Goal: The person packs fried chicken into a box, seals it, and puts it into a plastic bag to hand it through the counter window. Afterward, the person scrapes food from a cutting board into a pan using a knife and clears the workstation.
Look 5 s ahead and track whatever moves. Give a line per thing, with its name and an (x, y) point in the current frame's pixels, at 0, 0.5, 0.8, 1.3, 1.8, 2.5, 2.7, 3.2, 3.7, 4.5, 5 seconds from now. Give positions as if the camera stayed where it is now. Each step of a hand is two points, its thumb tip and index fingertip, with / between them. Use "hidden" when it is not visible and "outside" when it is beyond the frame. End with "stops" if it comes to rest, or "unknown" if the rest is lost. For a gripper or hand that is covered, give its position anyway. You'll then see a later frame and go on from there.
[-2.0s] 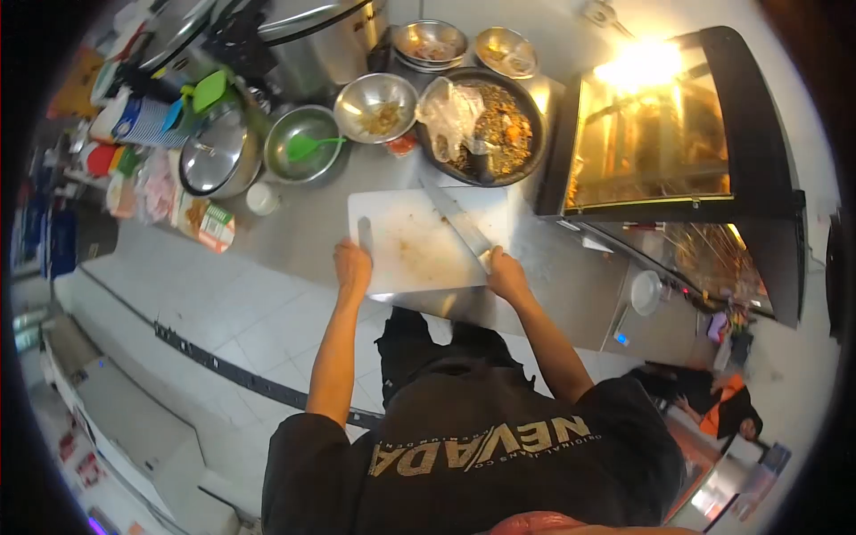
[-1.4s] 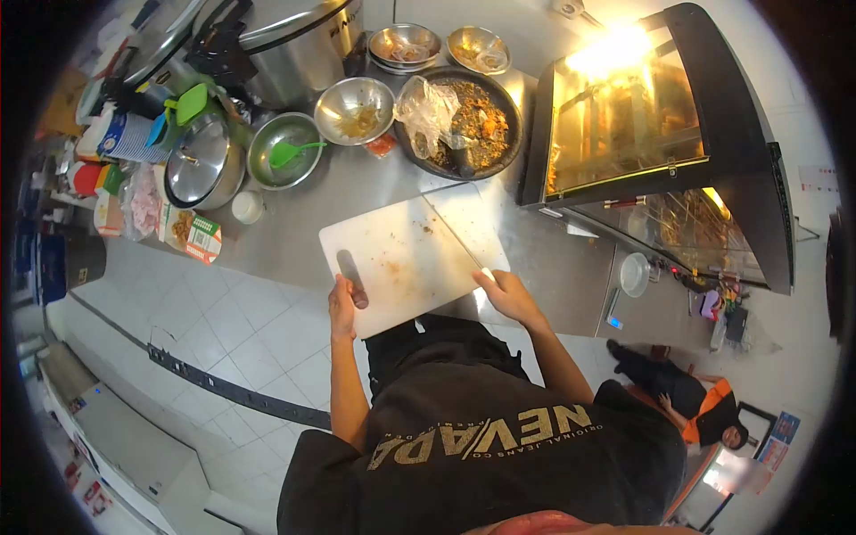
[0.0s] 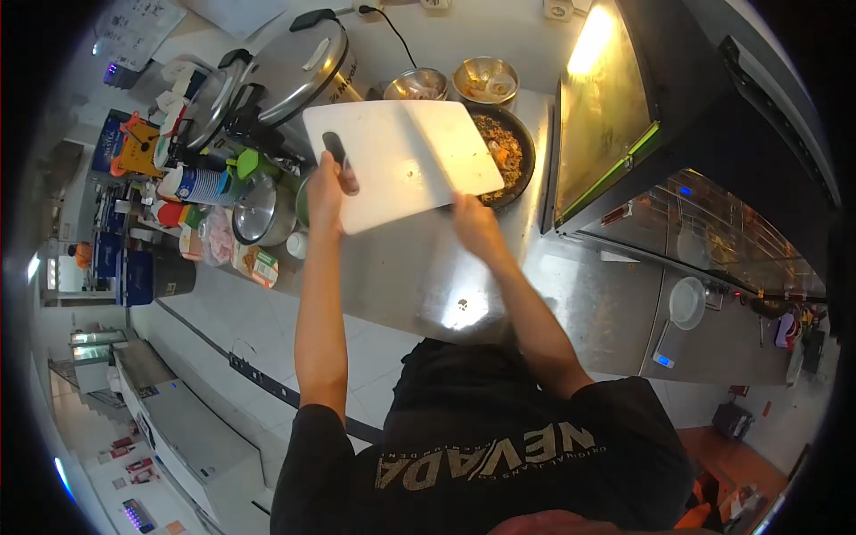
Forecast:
white cutting board: (403, 160) (402, 102) (407, 86) (539, 133) (499, 134) (489, 140) stops
white-handled knife: (436, 158) (467, 197) (484, 214) (472, 253) (488, 205) (488, 193) stops
digital kitchen scale: (671, 345) (671, 345) (671, 345) (671, 345) (671, 345) (671, 345) (671, 345) (671, 345) (671, 345) (582, 322) (469, 248)
clear plastic bowl: (687, 302) (687, 302) (687, 302) (687, 302) (687, 302) (687, 302) (687, 302) (687, 302) (683, 310) (557, 340) (472, 288)
left hand: (325, 153)/(338, 171) (320, 87)/(340, 103) (337, 56)/(357, 79) (543, 78)/(530, 93) (443, 104)/(451, 102) (486, 348)/(512, 359) (527, 340)/(555, 356) (645, 333)/(641, 334) (666, 313)/(655, 315) (537, 367)/(535, 377) (456, 311)/(456, 319)
right hand: (457, 200)/(463, 205) (492, 236)/(484, 260) (505, 248)/(490, 269) (481, 273)/(476, 290) (474, 237)/(480, 225) (479, 398)/(498, 367) (500, 413)/(514, 406) (515, 479)/(522, 480) (610, 447)/(613, 448) (578, 347)/(604, 328) (537, 287)/(564, 281)

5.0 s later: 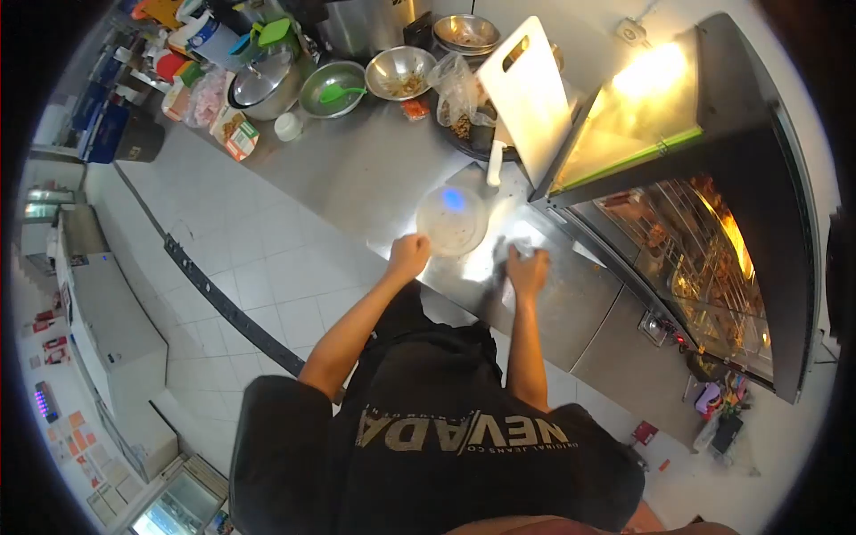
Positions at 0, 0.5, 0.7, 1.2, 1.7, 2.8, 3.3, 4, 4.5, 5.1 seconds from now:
clear plastic bowl: (451, 221) (461, 185) stops
paper box of fried chicken: (234, 132) (234, 132) (234, 132) (234, 132) (234, 132) (232, 129) (220, 128) (243, 143) (248, 190) (341, 288)
left hand: (427, 237)/(422, 246) (424, 182)/(419, 188) (367, 229)/(364, 235) (282, 376)/(286, 382) (211, 233)/(215, 237) (212, 124)/(213, 123) (208, 128)/(218, 136) (219, 148)/(227, 138) (213, 198)/(237, 174) (309, 277)/(348, 264)
right hand: (511, 245)/(536, 251) (467, 296)/(487, 294) (413, 277)/(422, 276) (419, 118)/(425, 124) (410, 132)/(425, 141) (241, 140)/(262, 136) (196, 142)/(204, 130) (239, 146)/(247, 150) (242, 196)/(263, 201) (338, 329)/(372, 323)

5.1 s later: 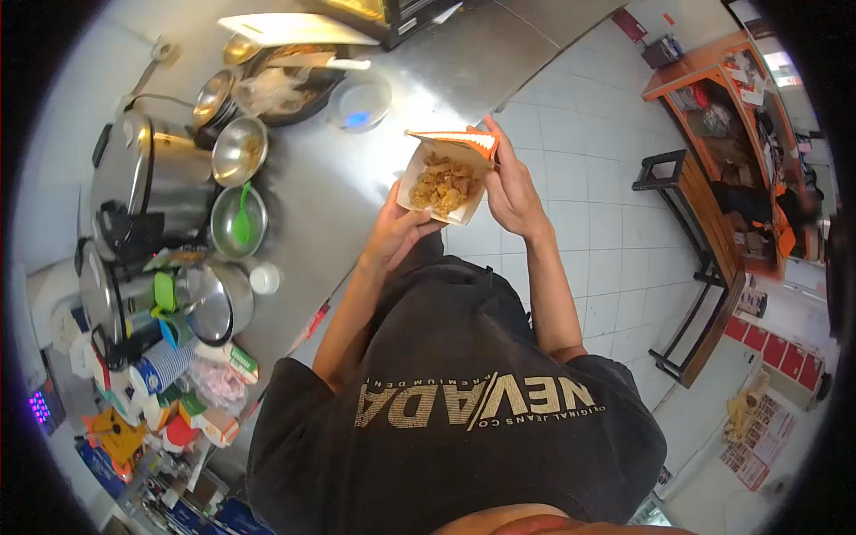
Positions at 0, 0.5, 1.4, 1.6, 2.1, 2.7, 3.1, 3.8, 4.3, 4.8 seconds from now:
paper box of fried chicken: (447, 174) (517, 42) outside outside outside outside (434, 23) (449, 59) (399, 129) (393, 188)
left hand: (429, 212)/(422, 173) (501, 71)/(481, 47) (527, 19)/(490, 1) (527, 15)/outside (517, 13)/outside (511, 14)/(480, 2) (465, 51)/(423, 43) (471, 92)/(432, 87) (420, 149)/(382, 144) (403, 205)/(380, 205)
right hand: (493, 168)/(488, 124) (552, 23)/(547, 11) outside outside outside outside outside (446, 23)/(446, 15) (441, 116)/(410, 115) (438, 169)/(405, 169)

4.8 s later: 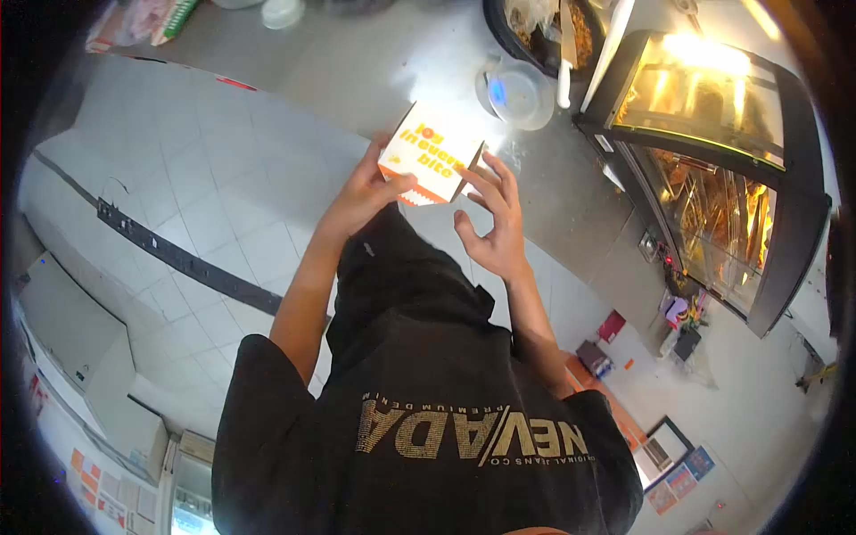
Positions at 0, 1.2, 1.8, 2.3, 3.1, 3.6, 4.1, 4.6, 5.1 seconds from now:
paper box of fried chicken: (431, 155) (395, 107) (540, 159) (610, 256) (633, 233) (649, 255) (648, 293) (683, 298) (689, 259)
food warmer sliding glass door: (699, 235) (699, 235) (699, 235) (699, 235) (699, 235) (699, 235) (715, 266) (740, 310) (740, 310)
left hand: (413, 175)/(405, 141) (385, 113)/(389, 100) (529, 171)/(530, 145) (609, 267)/(607, 249) (629, 242)/(626, 223) (647, 264)/(643, 239) (646, 302)/(645, 286) (669, 292)/(667, 283) (690, 259)/(687, 256)
right hand: (467, 213)/(464, 175) (442, 249)/(446, 245) (555, 240)/(549, 233) (624, 266)/(621, 259) (622, 264)/(621, 260) (689, 280)/(686, 279) (709, 291)/(714, 297) (692, 312)/(695, 312) (661, 333)/(661, 333)

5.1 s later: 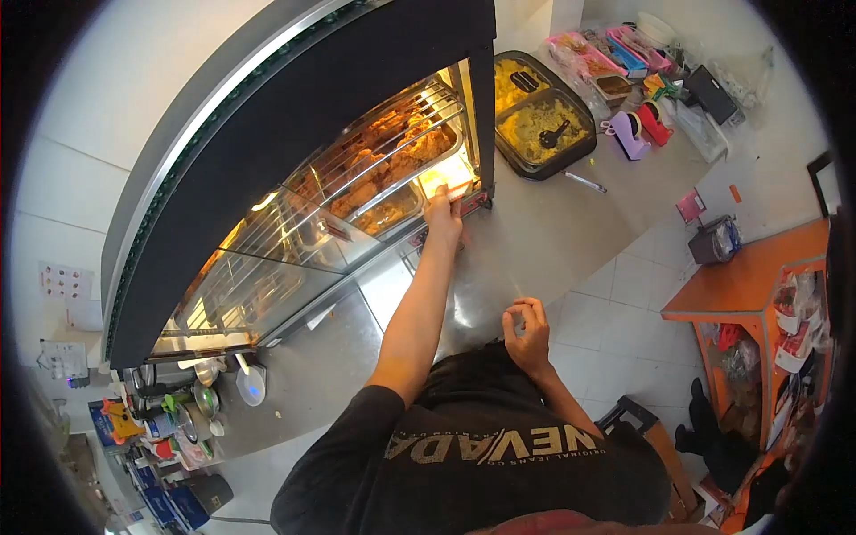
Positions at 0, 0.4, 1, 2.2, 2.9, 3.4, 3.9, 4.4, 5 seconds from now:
food warmer sliding glass door: (288, 254) (288, 254) (288, 254) (341, 224) (318, 231) (318, 231) hidden hidden hidden
left hand: (442, 182)/(443, 184) (441, 180)/(440, 179) (431, 341)/(428, 343) (431, 356)/(419, 335) (401, 457)/(396, 450) (420, 508)/(422, 510) (374, 506)/(379, 504) (312, 508)/(318, 506) (252, 517)/(258, 519)
right hand: (509, 316)/(513, 314) (513, 323)/(516, 323) (392, 266)/(399, 258) (428, 167)/(455, 168) (354, 378)/(372, 368) (304, 447)/(297, 438) (226, 419)/(229, 400) (215, 436)/(207, 426) (158, 465)/(159, 460)

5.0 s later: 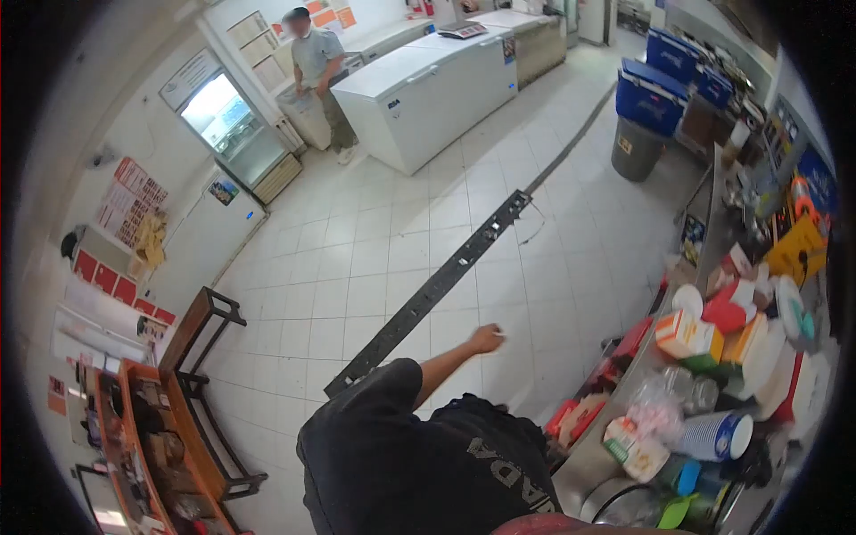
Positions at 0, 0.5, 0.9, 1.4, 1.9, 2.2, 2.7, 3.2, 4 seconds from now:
left hand: (505, 339)/(498, 332) (520, 278)/(515, 280) (575, 194)/(586, 213) (553, 156)/(537, 154) (587, 161)/(574, 167) (593, 207)/(578, 215) (597, 294)/(602, 305) (577, 267)/(577, 275) (527, 42)/(501, 43)
right hand: (690, 483)/(698, 463) (685, 268)/(667, 254) (582, 241)/(583, 220) (640, 275)/(638, 283) (645, 207)/(645, 213) (641, 184)/(641, 190) (647, 209)/(647, 214) (625, 193)/(625, 198) (613, 85)/(610, 89)

